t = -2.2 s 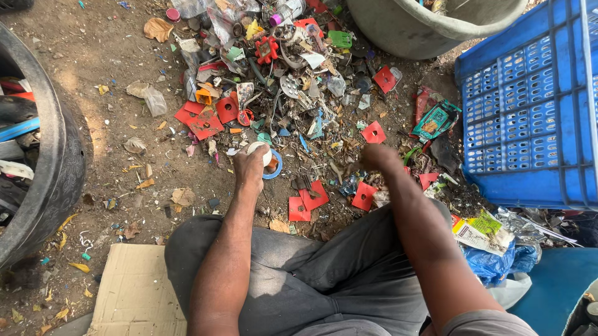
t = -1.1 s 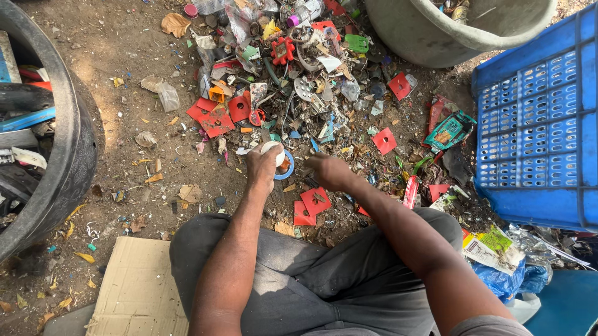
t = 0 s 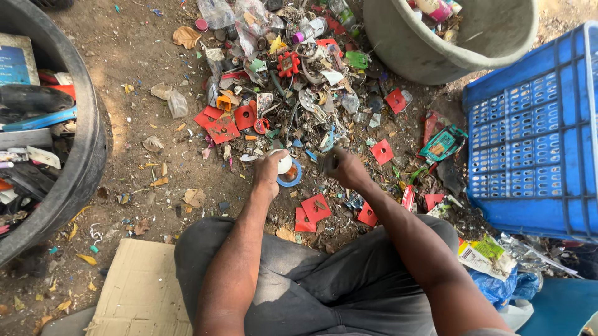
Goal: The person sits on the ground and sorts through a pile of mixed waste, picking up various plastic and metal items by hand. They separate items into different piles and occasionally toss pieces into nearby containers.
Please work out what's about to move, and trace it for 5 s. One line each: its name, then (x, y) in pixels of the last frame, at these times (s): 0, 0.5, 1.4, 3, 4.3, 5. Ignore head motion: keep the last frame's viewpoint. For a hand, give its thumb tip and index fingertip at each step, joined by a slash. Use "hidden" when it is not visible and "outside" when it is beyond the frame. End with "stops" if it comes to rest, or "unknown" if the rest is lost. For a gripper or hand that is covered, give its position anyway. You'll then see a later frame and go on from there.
bunch of white cap, blue ring and scraps: (287, 170) (292, 166) (297, 179) hidden hidden hidden
long blue plastic piece: hidden hidden hidden hidden (18, 73) outside
left hand: (284, 150)/(287, 149) (279, 145)/(289, 150) (291, 151)/(299, 162) outside (124, 131)/(135, 121) (295, 172)/(289, 159)
right hand: (326, 164)/(326, 160) (315, 162)/(318, 162) (313, 169)/(305, 156) (324, 148)/(329, 151) (339, 135)/(340, 130) (336, 163)/(313, 160)

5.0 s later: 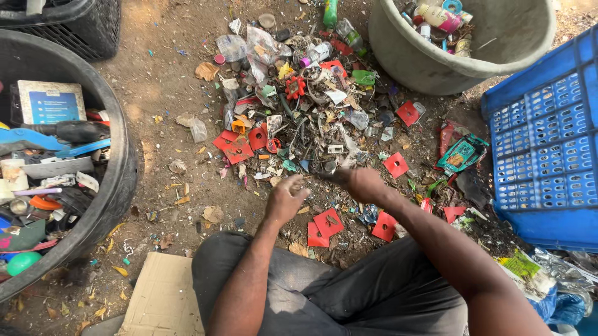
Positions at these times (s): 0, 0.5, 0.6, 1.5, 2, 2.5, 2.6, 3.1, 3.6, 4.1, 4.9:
flat gray plastic piece: (332, 175) (287, 180) (285, 178) hidden hidden hidden hidden hidden hidden hidden hidden
left hand: (304, 189)/(299, 178) (285, 183)/(280, 183) (284, 184)/(280, 184) outside (228, 214)/(221, 202) (280, 196)/(274, 192) (280, 195)/(275, 194) (312, 206)/(301, 190) (287, 206)/(282, 197) (292, 204)/(288, 195) (293, 203)/(281, 188)
right hand: (344, 178)/(323, 176) (323, 182)/(326, 176) (320, 191)/(319, 193) (317, 179)/(318, 167) (341, 181)/(338, 173) (334, 152)/(325, 142) (326, 159)/(325, 159) (336, 169)/(335, 164) (338, 163)/(338, 169) (445, 76)/(438, 70) (318, 205)/(325, 193)

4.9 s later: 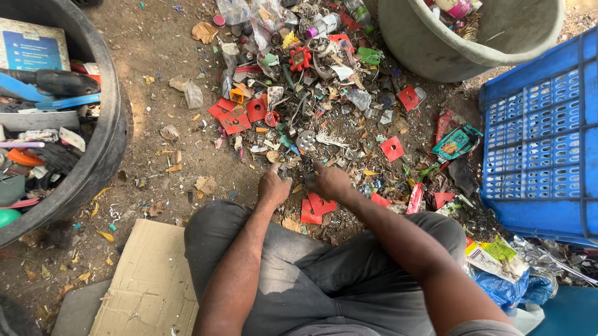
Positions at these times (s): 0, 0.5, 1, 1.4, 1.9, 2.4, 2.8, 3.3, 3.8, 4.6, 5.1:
dark round cap: (311, 179) (312, 186) (465, 39) hidden hidden hidden hidden hidden hidden hidden hidden
curved dark gray strip: (283, 172) (289, 171) (279, 187) (279, 188) (286, 187) (281, 188) (284, 188) (288, 186) (285, 187) (287, 194) (287, 194)
left hand: (288, 180)/(277, 164) (296, 180)/(293, 162) (278, 160)/(287, 165) (279, 162)/(284, 165) (285, 163)/(290, 163) (285, 165)/(287, 165) (287, 163)/(289, 163) (292, 163)/(293, 163) (284, 160)/(291, 164) (295, 173)/(298, 167) (293, 171)/(296, 171)
right hand: (313, 183)/(321, 173) (316, 185)/(309, 169) (447, 84)/(436, 86) (325, 165)/(326, 163) (412, 114)/(415, 109) (397, 128)/(396, 120) (410, 109)/(406, 110) (361, 189)/(368, 191) (371, 164)/(364, 155) (358, 176)/(361, 179) (333, 169)/(338, 173)

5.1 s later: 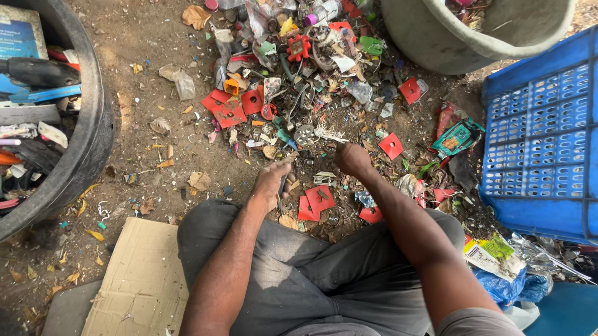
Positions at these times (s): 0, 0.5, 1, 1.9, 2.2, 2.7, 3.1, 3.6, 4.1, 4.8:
small white plastic frame: (324, 178) (319, 179) (284, 180) hidden hidden hidden hidden hidden hidden hidden
white perforated plastic piece: hidden hidden hidden hidden hidden (265, 154) (260, 150) (258, 151) (250, 148) (260, 149)
teal plastic scrap: hidden hidden hidden (276, 140) (276, 140) (276, 140) (278, 144) (273, 144) (284, 138) outside
left hand: (288, 163)/(292, 163) (284, 161)/(289, 160) (286, 161)/(288, 155) (270, 158)/(271, 159) (259, 153)/(263, 153) (254, 143)/(257, 143) (246, 140)/(245, 137) (239, 138)/(246, 138) (231, 137)/(239, 137) (242, 135)/(247, 138)
right hand: (330, 160)/(335, 164) (319, 184)/(316, 168) (312, 158)/(313, 156) (333, 132)/(335, 135) (289, 158)/(286, 143) (350, 127)/(342, 127) (292, 144)/(290, 143) (285, 144)/(287, 145) (301, 139)/(298, 138) (346, 96)/(352, 105)

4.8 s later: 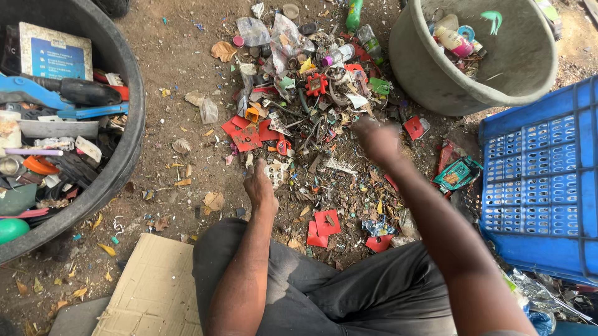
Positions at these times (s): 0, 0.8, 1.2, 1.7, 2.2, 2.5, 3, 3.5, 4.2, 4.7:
white perforated plastic piece: (275, 174) (278, 174) (274, 171) (278, 172) (285, 175) (295, 186) (297, 186) (298, 185) (298, 184) (279, 176)
left hand: (259, 160)/(263, 163) (263, 161)/(267, 164) (255, 159)/(260, 162) (259, 158)/(263, 167) (272, 161)/(279, 167) (287, 165)/(295, 173) (292, 169)/(298, 177) (282, 166)/(285, 167) (293, 168)/(296, 173) (271, 162)/(272, 162)
right hand: (358, 129)/(362, 137) (345, 175)/(345, 177) (349, 155)/(362, 138) (381, 173)/(384, 177) (336, 195)/(338, 195) (332, 179)/(334, 172) (330, 172)/(330, 173) (326, 187)/(324, 188) (317, 186)/(314, 183) (393, 132)/(394, 131)

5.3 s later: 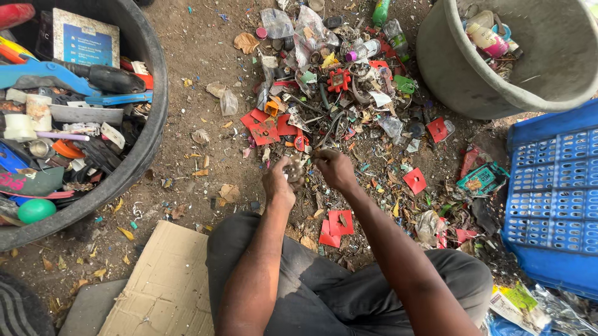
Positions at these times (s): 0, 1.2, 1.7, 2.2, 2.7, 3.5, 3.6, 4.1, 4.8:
red square plate with hole: (341, 222) (372, 234) (399, 216) (399, 216) hidden hidden hidden hidden hidden
red square plate with hole: (329, 234) (359, 243) (402, 225) (402, 225) (402, 225) (402, 225) (402, 225) hidden hidden
red square plate with hole: (415, 181) (415, 181) (415, 181) (415, 181) (415, 181) (458, 183) (441, 180) stops
left hand: (282, 157)/(286, 160) (276, 157)/(281, 159) (288, 158)/(292, 158) (290, 159)/(294, 158) (300, 161)/(305, 160) (300, 160)/(305, 158) (297, 160)/(302, 158) (284, 158)/(289, 155) (288, 156)/(293, 153)
right hand: (315, 161)/(313, 160) (353, 218)/(344, 210) (404, 204)/(396, 197) (339, 226)/(323, 209) (411, 213)/(407, 199) (414, 184)/(409, 177) (392, 167)/(389, 158) (313, 148)/(324, 120) (355, 121)/(372, 99)

